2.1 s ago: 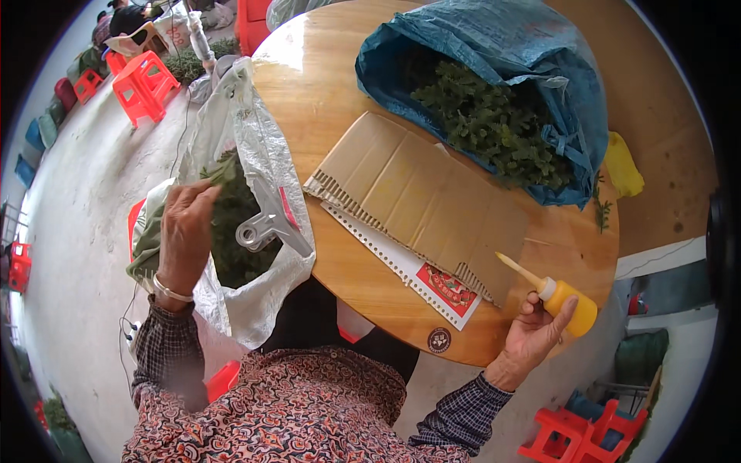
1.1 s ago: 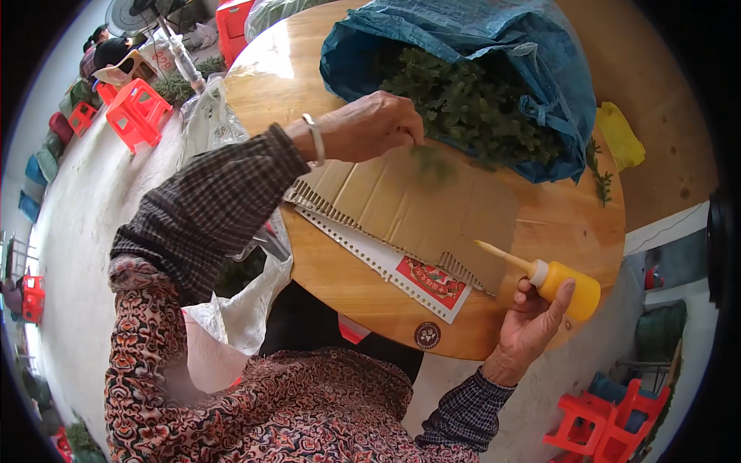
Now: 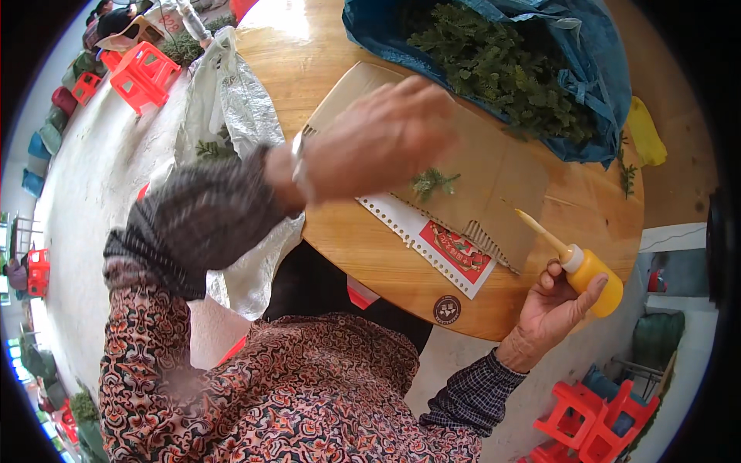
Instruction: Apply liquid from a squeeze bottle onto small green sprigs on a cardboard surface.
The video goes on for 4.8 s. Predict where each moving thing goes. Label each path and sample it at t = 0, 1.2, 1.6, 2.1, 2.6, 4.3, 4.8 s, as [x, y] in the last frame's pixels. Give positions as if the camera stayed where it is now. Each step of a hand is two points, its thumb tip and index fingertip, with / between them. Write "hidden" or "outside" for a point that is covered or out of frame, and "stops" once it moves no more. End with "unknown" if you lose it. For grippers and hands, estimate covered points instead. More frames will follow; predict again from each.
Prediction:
yellow squeeze bottle: [591, 278] [453, 305] [446, 297] [474, 301] [495, 299] [524, 307] [532, 320]
small green sprig: [432, 182] hidden [366, 269] [389, 274] [404, 276] hidden [436, 302]
right hand: [606, 275]/[589, 256] [451, 307]/[448, 283] [442, 298]/[442, 279] [471, 300]/[470, 283] [494, 299]/[491, 284] [528, 305]/[519, 293] [535, 320]/[528, 307]

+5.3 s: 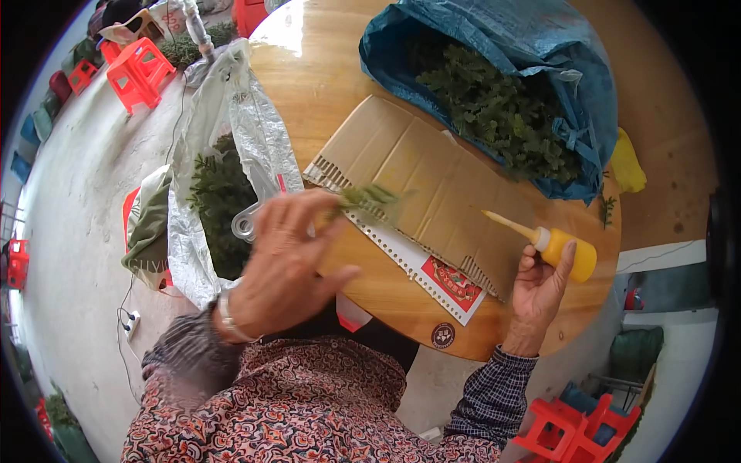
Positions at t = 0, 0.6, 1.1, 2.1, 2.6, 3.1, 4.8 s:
yellow squeeze bottle: [564, 252] [600, 283] [612, 298] [549, 342] [529, 348] [523, 353] [513, 342]
small green sprig: hidden hidden hidden [487, 340] [472, 334] [469, 334] [464, 321]
left hand: [348, 267]/[349, 217] [450, 181]/[447, 169] [533, 195]/[524, 190] [472, 355]/[482, 342] [458, 356]/[465, 335] [455, 358]/[464, 335] [453, 345]/[461, 325]
right hand: [572, 247]/[553, 235] [610, 279]/[591, 267] [619, 296]/[604, 284] [554, 345]/[544, 331] [533, 352]/[526, 337] [523, 355]/[520, 341] [512, 344]/[515, 332]

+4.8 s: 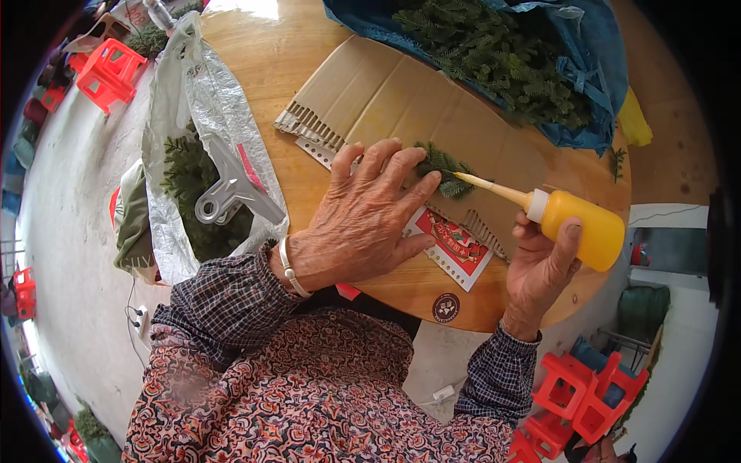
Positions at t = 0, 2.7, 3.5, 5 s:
yellow squeeze bottle: [575, 226] [623, 253] outside [657, 297]
small green sprig: [443, 171] hidden [139, 333] hidden
right hand: [577, 226]/[572, 201] [629, 248]/[614, 232] outside/[550, 415] [664, 298]/[652, 274]

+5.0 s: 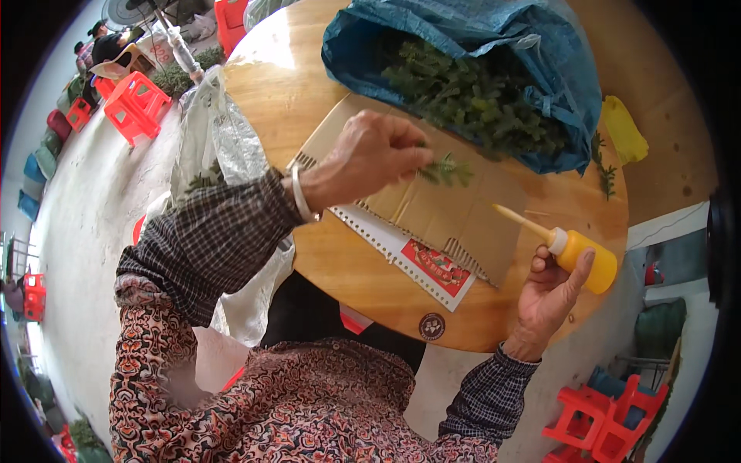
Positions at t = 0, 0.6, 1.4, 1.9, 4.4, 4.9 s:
yellow squeeze bottle: [582, 257] [541, 259] [533, 259] [528, 258] [422, 280] [407, 273]
small green sprig: [446, 171] [374, 203] [383, 220] [381, 219] hidden [328, 203]
left hand: [424, 163]/[420, 159] [358, 204]/[362, 185] [378, 246]/[378, 229] [367, 260]/[370, 233] unknown
right hand: [590, 253]/[571, 237] [550, 256]/[536, 241] unknown

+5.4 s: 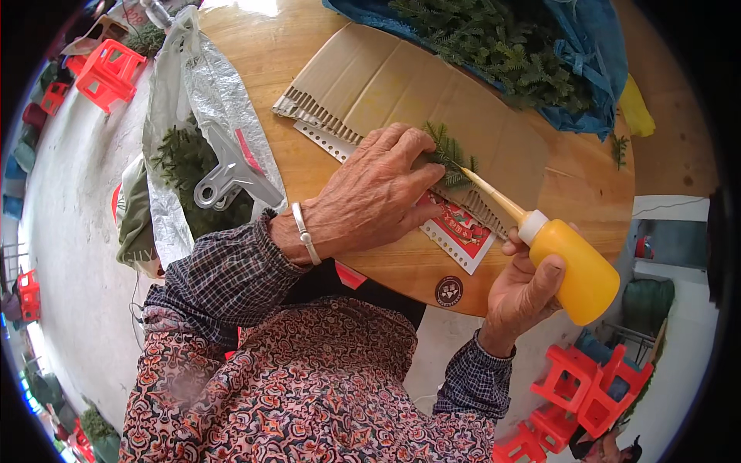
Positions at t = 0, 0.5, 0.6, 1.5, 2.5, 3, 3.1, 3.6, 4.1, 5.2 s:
yellow squeeze bottle: [570, 266] [579, 270] [581, 270] [593, 255] [602, 261] [621, 269] [628, 258] [629, 215] [629, 146] [648, 189]
brown cardboard sheet: [415, 116] [415, 116] [415, 116] [415, 116] [415, 116] [415, 116] [415, 116] [505, 130] [493, 87] [504, 158]
small green sprig: [446, 156] [452, 157] [453, 158] [460, 158] [471, 160] [480, 166] [480, 180] [478, 173] [478, 173] [473, 209]
left hand: [432, 206]/[438, 174] [441, 209]/[450, 179] [442, 208]/[453, 180] [472, 222]/[485, 186] [483, 215]/[498, 187] [497, 218]/[512, 195] [491, 225]/[506, 198] [413, 143]/[420, 59] [457, 183]/[495, 111] [513, 237]/[513, 168]
right hand: [554, 256]/[571, 227] [572, 264]/[580, 239] [579, 267]/[581, 241] [596, 251]/[586, 234] [608, 257]/[597, 242] [632, 272]/[618, 246] [636, 264]/[618, 235] [642, 209]/[622, 186] [636, 145]/[610, 124] [654, 185]/[632, 163]

